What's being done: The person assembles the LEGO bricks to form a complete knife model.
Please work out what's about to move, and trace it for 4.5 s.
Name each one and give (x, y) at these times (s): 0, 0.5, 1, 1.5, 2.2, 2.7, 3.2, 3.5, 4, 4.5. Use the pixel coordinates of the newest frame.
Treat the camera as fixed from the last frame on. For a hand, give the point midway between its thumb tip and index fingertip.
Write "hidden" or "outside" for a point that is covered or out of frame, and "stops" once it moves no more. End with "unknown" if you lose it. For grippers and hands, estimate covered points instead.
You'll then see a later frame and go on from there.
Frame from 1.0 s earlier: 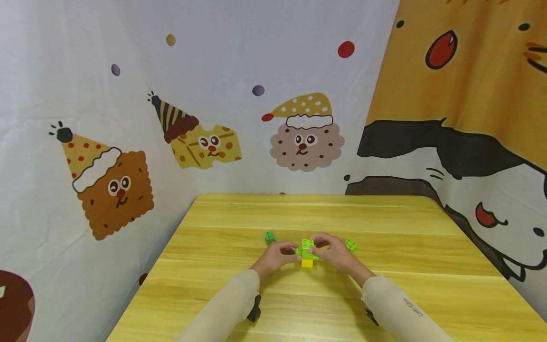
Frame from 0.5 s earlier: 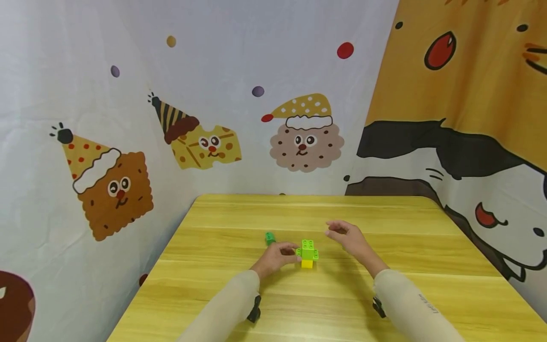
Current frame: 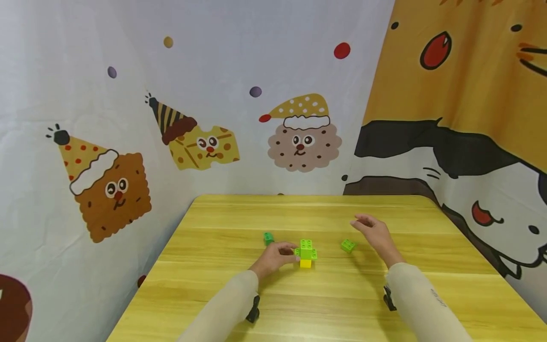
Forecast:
right hand: (355, 219) (364, 229) (363, 238) (359, 244) (354, 247) (353, 247) (352, 248) (353, 248) (354, 247) (353, 241)

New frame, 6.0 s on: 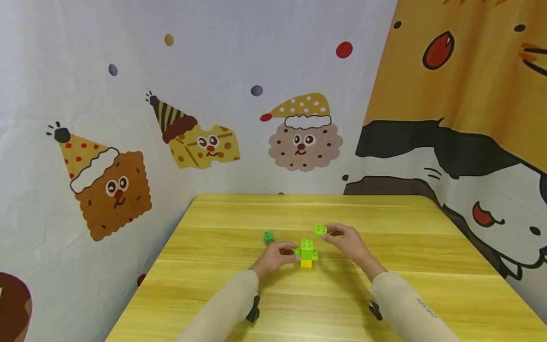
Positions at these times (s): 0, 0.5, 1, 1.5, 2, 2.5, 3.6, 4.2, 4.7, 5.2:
lime green square brick: (320, 231) (314, 235) (309, 237) stops
right hand: (324, 232) (317, 238) (312, 241) stops

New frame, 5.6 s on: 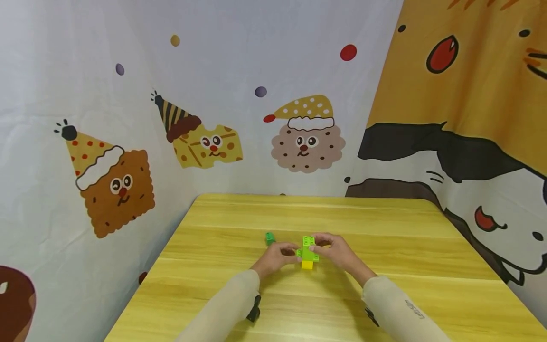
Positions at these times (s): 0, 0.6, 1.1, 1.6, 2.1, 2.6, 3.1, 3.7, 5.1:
left hand: (303, 255) (302, 255) (302, 255) (301, 252) (272, 226) (266, 232) (270, 234) (272, 237) (270, 228)
right hand: (311, 244) (315, 246) (318, 256) stops

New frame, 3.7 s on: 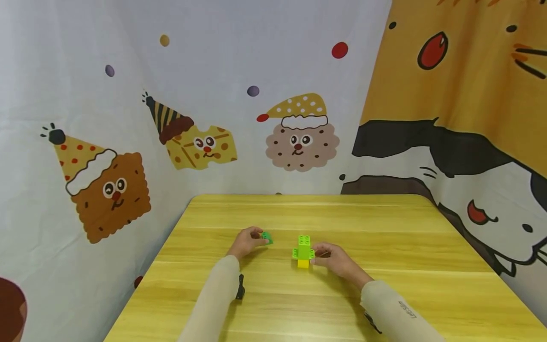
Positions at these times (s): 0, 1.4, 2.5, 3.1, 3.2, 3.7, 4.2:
dark green sloped brick: (267, 237) (265, 228) (284, 221) (298, 228) (300, 230) (303, 235) (304, 235)
left hand: (267, 238) (265, 229) (285, 222) (300, 228) (301, 229) (304, 235) (305, 236)

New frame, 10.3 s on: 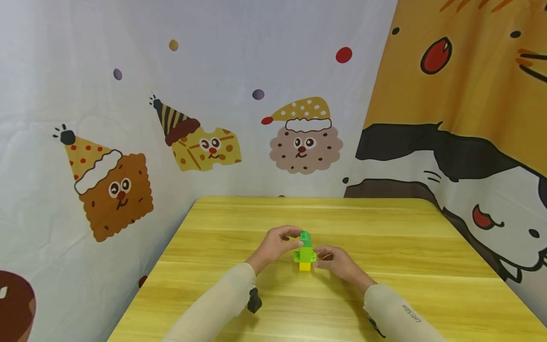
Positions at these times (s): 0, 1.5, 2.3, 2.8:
lime green square brick: (306, 248) (305, 241) (302, 238) (301, 237)
dark green sloped brick: (306, 238) (304, 231) (302, 228) (300, 228)

